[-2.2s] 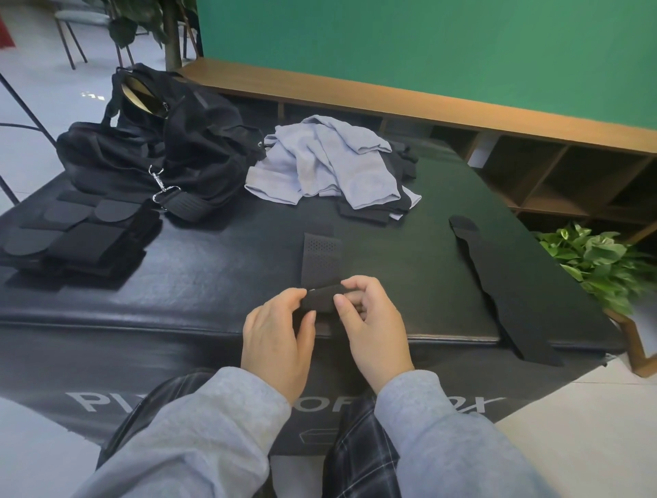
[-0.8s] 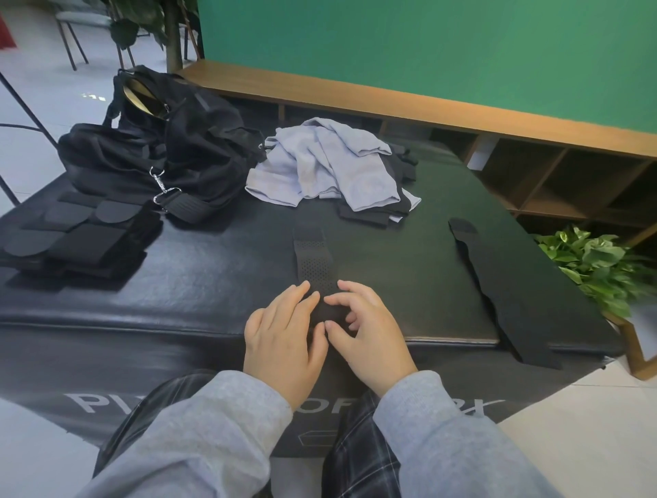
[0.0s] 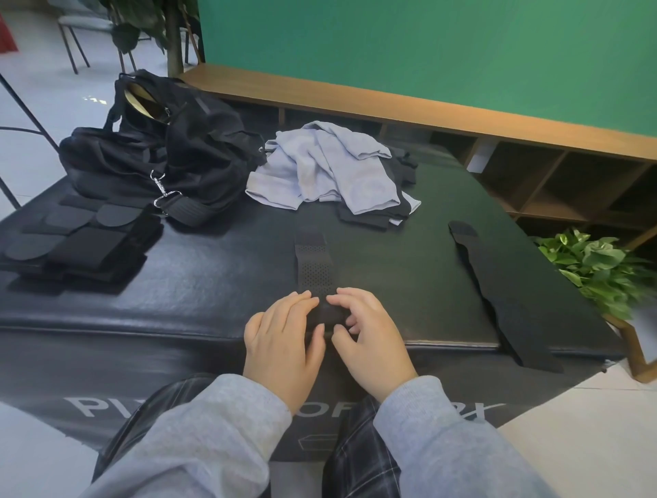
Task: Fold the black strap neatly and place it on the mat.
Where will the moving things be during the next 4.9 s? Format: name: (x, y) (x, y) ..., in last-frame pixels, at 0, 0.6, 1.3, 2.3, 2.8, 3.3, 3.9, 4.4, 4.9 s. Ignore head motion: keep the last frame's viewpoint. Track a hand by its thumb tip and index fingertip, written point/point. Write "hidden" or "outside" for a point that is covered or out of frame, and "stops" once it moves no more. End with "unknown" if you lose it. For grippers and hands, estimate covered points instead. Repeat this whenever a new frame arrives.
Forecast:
black velcro strap: (317, 273) (316, 276) (319, 281) (320, 283) (316, 289) (318, 289) (316, 291) (320, 296) (321, 302)
left hand: (318, 325)/(315, 302) (305, 315)/(300, 294) (307, 325)/(306, 304) (307, 323)/(310, 302) (321, 331)/(310, 315) (317, 323)/(313, 306) (303, 314)/(298, 302) (308, 337)/(313, 301) (310, 306)/(317, 273)
right hand: (335, 324)/(323, 295) (333, 311)/(324, 301) (340, 308)/(342, 307) (330, 315)/(328, 282) (328, 322)/(329, 284) (329, 324)/(319, 305) (323, 313)/(327, 320) (332, 301)/(333, 313) (332, 298)/(340, 278)

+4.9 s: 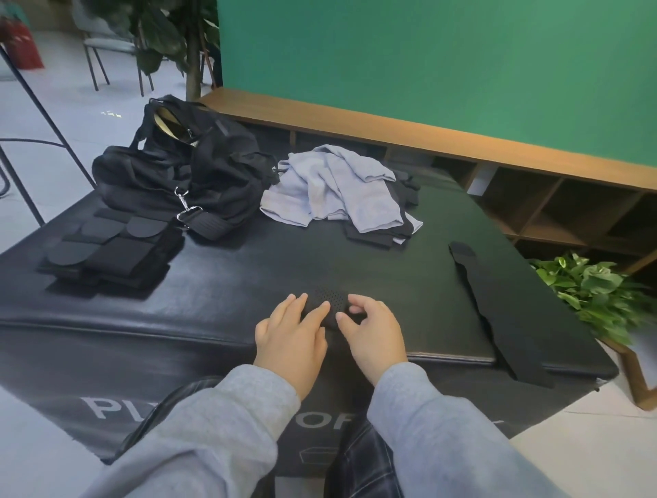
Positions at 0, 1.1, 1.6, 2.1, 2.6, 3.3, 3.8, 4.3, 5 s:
black velcro strap: (331, 313) (219, 299) (195, 295) (204, 268) (190, 252) (192, 257) stops
black velcro strap: (497, 312) (497, 312) (497, 312) (497, 312) (497, 312) (497, 312) (497, 312) (475, 306) (403, 313)
left hand: (320, 318)/(327, 287) (219, 299)/(213, 267) (189, 301)/(193, 278) (227, 291)/(214, 259) (234, 283)/(213, 247) (348, 351)/(347, 300) (353, 346)/(347, 300) (354, 350)/(346, 301) (350, 346)/(360, 305)
right hand: (340, 311)/(347, 292) (221, 310)/(214, 291) (198, 315)/(193, 282) (238, 291)/(222, 280) (255, 302)/(243, 292) (448, 330)/(434, 321) (493, 357)/(504, 336) (496, 358)/(492, 345) (376, 355)/(361, 338)

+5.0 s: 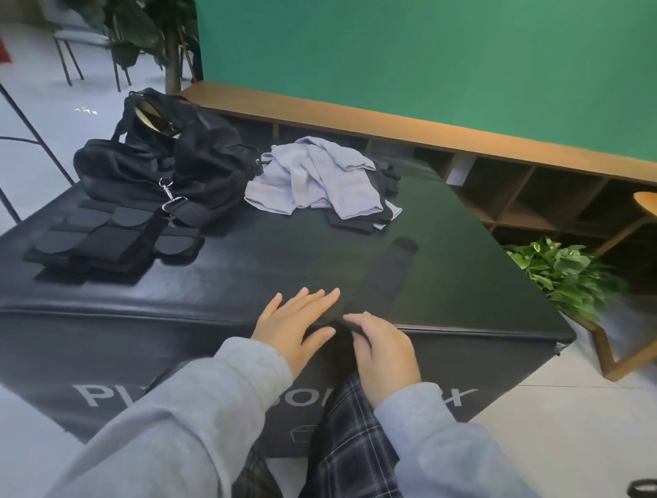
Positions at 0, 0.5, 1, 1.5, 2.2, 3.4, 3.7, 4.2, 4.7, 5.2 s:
black velcro strap: (380, 287) (338, 287) (321, 293) (321, 287) (324, 285) (314, 287) (315, 288) stops
left hand: (331, 320)/(340, 282) (306, 332)/(301, 332) (300, 329)/(294, 295) (297, 341)/(308, 299) (312, 335)/(312, 322) (307, 347)/(304, 315) (296, 356)/(304, 318) (296, 342)/(305, 319) (300, 339)/(306, 319) (300, 314)/(298, 305)
right hand: (356, 328)/(343, 313) (340, 334)/(335, 333) (325, 344)/(328, 345) (323, 350)/(326, 309) (330, 331)/(324, 316) (327, 330)/(327, 313) (320, 337)/(323, 306) (333, 330)/(325, 309) (336, 329)/(325, 311) (329, 324)/(331, 323)

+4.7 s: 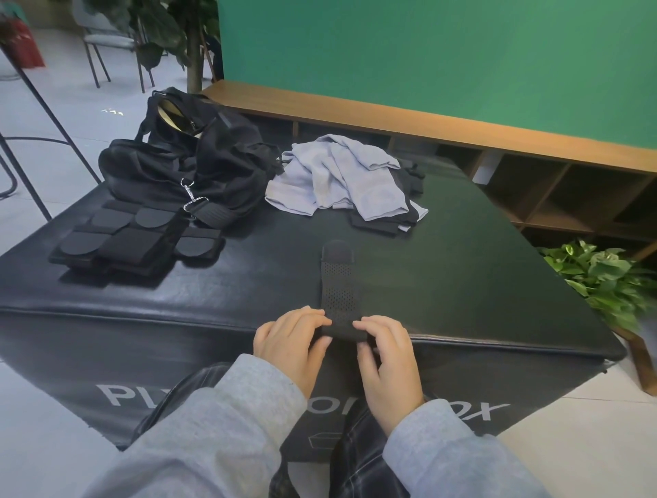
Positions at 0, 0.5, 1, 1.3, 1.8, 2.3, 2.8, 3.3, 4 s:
black velcro strap: (340, 292) (344, 295) (337, 301) (337, 302) (345, 305) (351, 307) (327, 322) (329, 322) (296, 295)
left hand: (323, 348)/(329, 327) (324, 322)/(322, 313) (339, 344)/(328, 316) (330, 362)/(328, 318) (343, 353)/(329, 312) (342, 339)/(329, 312) (345, 341)/(314, 298) (345, 337)/(319, 306) (308, 315)/(298, 298)
right hand: (362, 340)/(351, 320) (355, 334)/(358, 334) (346, 340)/(352, 317) (345, 349)/(349, 313) (359, 340)/(342, 323) (364, 314)/(393, 288) (354, 323)/(338, 311) (357, 326)/(341, 314) (301, 283)/(303, 270)

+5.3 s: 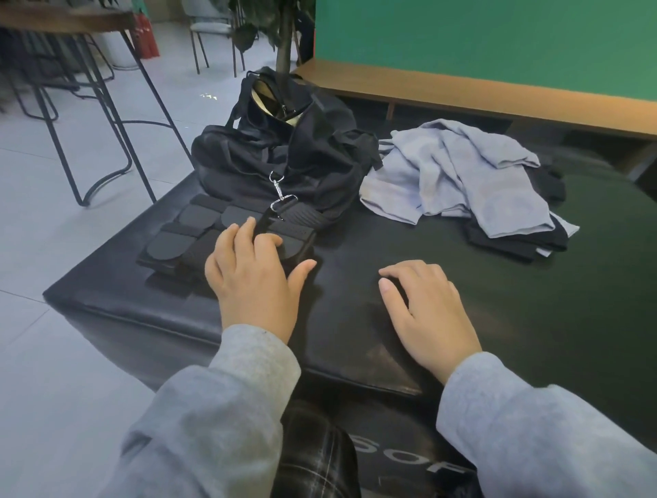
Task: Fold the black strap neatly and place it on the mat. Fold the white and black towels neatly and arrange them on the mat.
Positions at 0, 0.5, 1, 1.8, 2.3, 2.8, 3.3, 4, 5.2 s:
pale lavender-white towel: (490, 143) (490, 143) (490, 143) (479, 131) (495, 141) (493, 212) (476, 242) stops
left hand: (309, 263)/(275, 248) (412, 285)/(397, 234) (401, 263)/(386, 229) (399, 265)/(390, 241) (404, 272)/(394, 247) (421, 294)/(434, 253) (429, 294)/(432, 293) (456, 283)/(442, 283) (460, 290)/(454, 277)
right hand: (382, 279)/(377, 272) (470, 265)/(493, 247) (475, 225)/(497, 203) (509, 154)/(501, 155) (507, 186)/(504, 181) (465, 280)/(457, 277) (471, 316)/(471, 284) (501, 298)/(495, 303) (517, 297)/(487, 283)

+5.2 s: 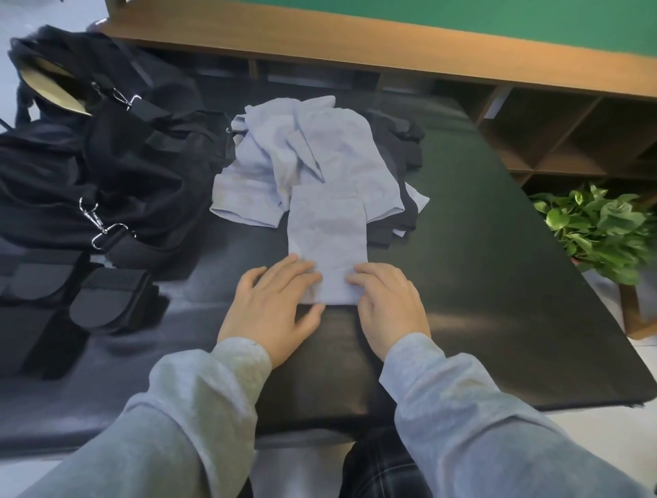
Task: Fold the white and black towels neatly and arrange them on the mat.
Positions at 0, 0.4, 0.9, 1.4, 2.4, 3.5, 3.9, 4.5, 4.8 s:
pale lavender-white towel: (327, 244) (327, 242) (329, 253) (328, 260) (323, 253) (319, 277) (352, 272) (449, 259) (475, 244)
left hand: (317, 302)/(317, 282) (293, 294)/(302, 262) (301, 288)/(301, 282) (298, 279)/(289, 250) (283, 295)/(293, 262) (277, 277)/(277, 276) (303, 286)/(316, 277) (304, 289)/(312, 256) (307, 290)/(311, 258)
right hand: (369, 295)/(348, 280) (359, 300)/(344, 271) (364, 292)/(355, 294) (361, 286)/(373, 264) (358, 290)/(348, 267) (356, 282)/(349, 268) (353, 295)/(333, 270) (416, 278)/(426, 252) (445, 259)/(456, 242)

